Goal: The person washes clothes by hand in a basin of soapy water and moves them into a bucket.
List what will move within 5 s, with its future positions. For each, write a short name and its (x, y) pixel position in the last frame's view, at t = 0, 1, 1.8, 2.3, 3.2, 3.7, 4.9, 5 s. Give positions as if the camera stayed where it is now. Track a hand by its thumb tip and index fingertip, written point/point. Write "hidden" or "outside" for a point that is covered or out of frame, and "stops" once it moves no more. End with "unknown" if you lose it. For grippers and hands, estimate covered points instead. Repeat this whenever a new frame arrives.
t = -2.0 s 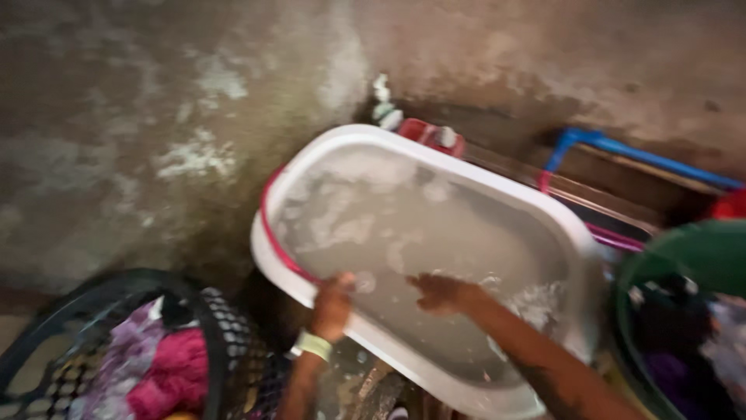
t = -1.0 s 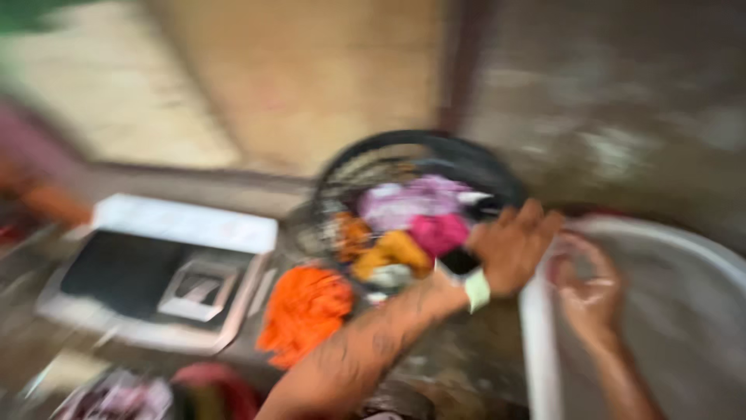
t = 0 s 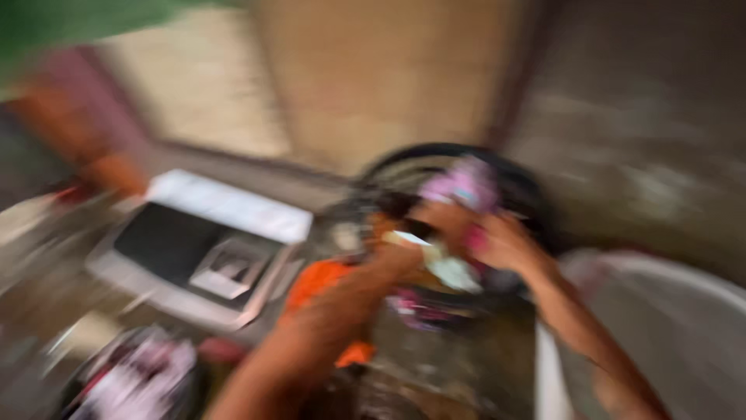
lilac underwear: (459, 187) outside outside outside outside outside outside outside
hot pink underwear: (476, 241) outside outside outside stops
mustard yellow underwear: (422, 274) outside (648, 364) (633, 296) stops
pale mint underwear: (452, 272) outside outside (664, 385) stops
black garment with white marks: hidden hidden outside (713, 337) stops
left hand: (451, 241)/(453, 235) outside outside outside outside outside outside outside
right hand: (471, 241)/(474, 233) outside outside outside outside outside outside outside

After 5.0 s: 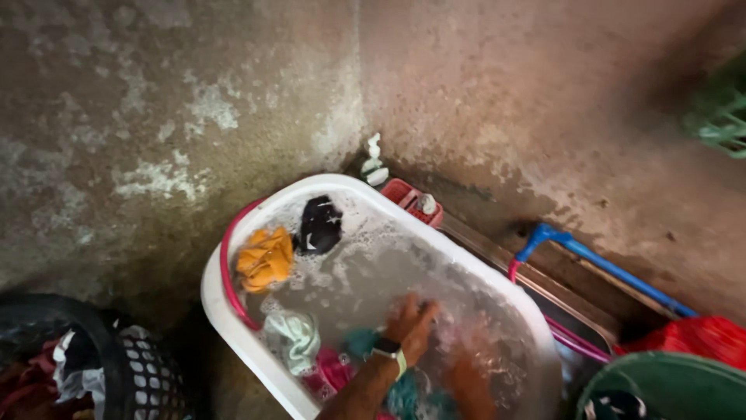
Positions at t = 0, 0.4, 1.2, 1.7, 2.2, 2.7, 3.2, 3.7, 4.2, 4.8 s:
lilac underwear: (442, 333) (444, 329) (450, 322) (455, 315) (461, 305) (435, 315) (435, 345) hidden hidden outside
left hand: (422, 321)/(430, 302) (450, 308)/(447, 305) (436, 272)/(425, 267) (440, 333)/(447, 315) (484, 276)/(461, 269) (412, 302)/(433, 289) (503, 383)/(485, 380) (449, 297)/(456, 318) (473, 386)/(481, 383) outside
right hand: (443, 342)/(451, 342) (454, 328)/(457, 334) (500, 321)/(495, 328) (452, 366)/(466, 342) (461, 311)/(465, 300) (449, 337)/(477, 315) (497, 326)/(474, 333) (417, 379)/(429, 383) outside outside

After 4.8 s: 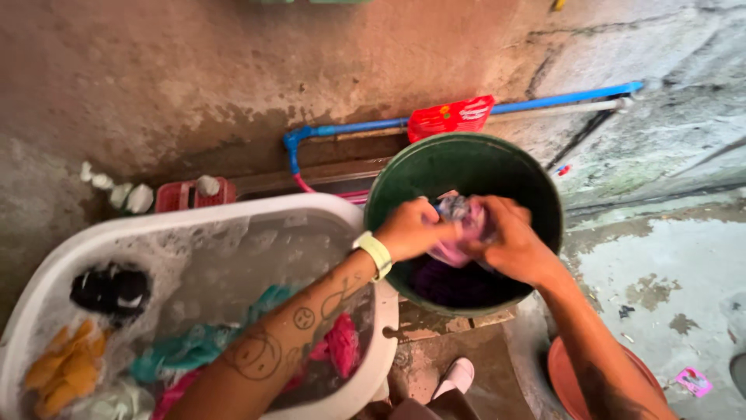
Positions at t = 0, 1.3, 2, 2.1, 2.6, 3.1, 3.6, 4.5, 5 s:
lilac underwear: (457, 233) (464, 278) stops
teal underwear: (210, 341) (271, 239) (290, 277) (293, 283) (280, 286) (219, 261) (239, 293) (261, 290) (267, 334)
left hand: (449, 216)/(432, 218) (280, 236)/(259, 256) (277, 289)/(261, 261) (291, 295)/(271, 266) (277, 290)/(254, 272) (142, 252)/(131, 264) (221, 294)/(230, 279) (219, 287)/(218, 295) (306, 292)/(312, 288)
right hand: (462, 244)/(465, 205) (277, 267)/(255, 273) (309, 293)/(313, 243) (320, 310)/(308, 256) (322, 317)/(313, 282) (279, 267)/(276, 248) (254, 297)/(245, 264) (263, 246)/(259, 247) (255, 400)/(260, 397)

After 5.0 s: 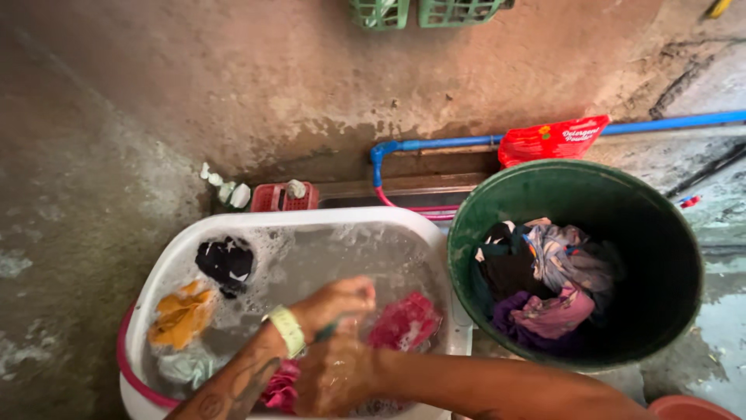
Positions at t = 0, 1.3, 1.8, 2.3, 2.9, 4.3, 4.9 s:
teal underwear: (328, 330) (500, 291) stops
hot pink underwear: (396, 328) (396, 328) (345, 349) (341, 324) (341, 321) (309, 298) (334, 300)
left hand: (368, 296)/(373, 293) (397, 284)/(401, 281) (343, 297)/(341, 294) (303, 384)/(294, 364) (301, 342)/(284, 321) (255, 268)/(252, 270) (296, 295)/(302, 268)
right hand: (311, 392)/(315, 390) (433, 330)/(434, 324) (385, 308)/(387, 301) (375, 263)/(386, 245) (374, 283)/(370, 287) (343, 268)/(359, 263) (387, 301)/(368, 269)

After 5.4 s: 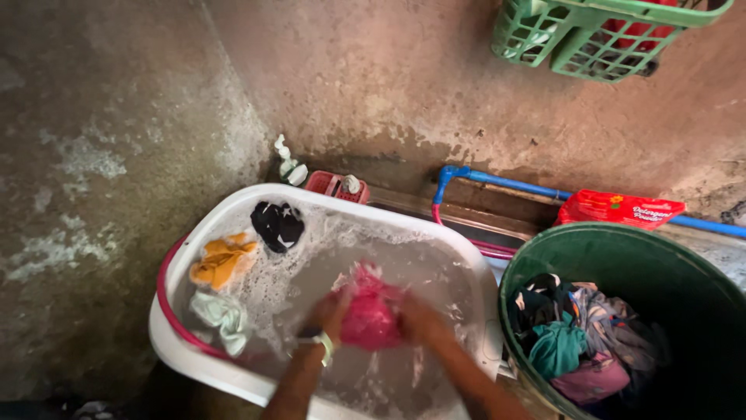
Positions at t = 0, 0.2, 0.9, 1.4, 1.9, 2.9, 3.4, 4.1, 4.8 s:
hot pink underwear: (371, 313) (368, 302) (357, 242) (368, 296) (356, 311) (381, 285) (370, 321) (348, 260) (377, 305)
left hand: (343, 306)/(348, 290) (327, 291)/(331, 284) (276, 219)/(299, 154) (352, 301)/(350, 276) (391, 260)/(386, 247) (377, 283)/(364, 245) (359, 320)/(363, 290) (292, 244)/(289, 235) (374, 283)/(370, 268)
right hand: (396, 325)/(390, 295) (431, 282)/(415, 282) (467, 180)/(441, 177) (385, 331)/(392, 296) (383, 234)/(384, 210) (381, 269)/(373, 249) (404, 327)/(390, 303) (368, 274)/(372, 251) (409, 328)/(392, 305)

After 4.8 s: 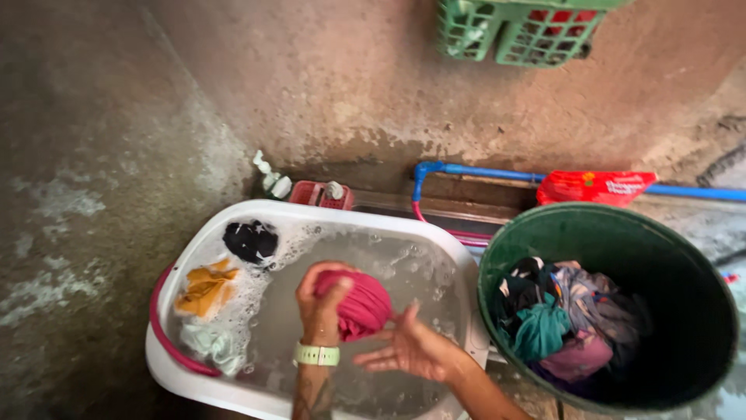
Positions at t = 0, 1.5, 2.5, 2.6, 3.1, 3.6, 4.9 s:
hot pink underwear: (356, 302) (386, 302) (582, 288) stops
mustard yellow underwear: (206, 288) (206, 288) (206, 288) (206, 288) (236, 298) (313, 329) (357, 304)
pale mint underwear: (214, 345) (214, 345) (214, 345) (214, 345) (232, 334) (293, 350) (314, 309)
left hand: (350, 281)/(345, 267) (404, 283)/(398, 280) (364, 246)/(346, 230) (317, 268)/(298, 254) (308, 301)/(296, 281) (331, 284)/(318, 281) (354, 267)/(339, 257)
right hand: (387, 321)/(372, 300) (362, 363)/(357, 360) (409, 312)/(400, 275) (395, 343)/(381, 308) (391, 361)/(385, 337) (372, 313)/(362, 280) (403, 273)/(396, 288)

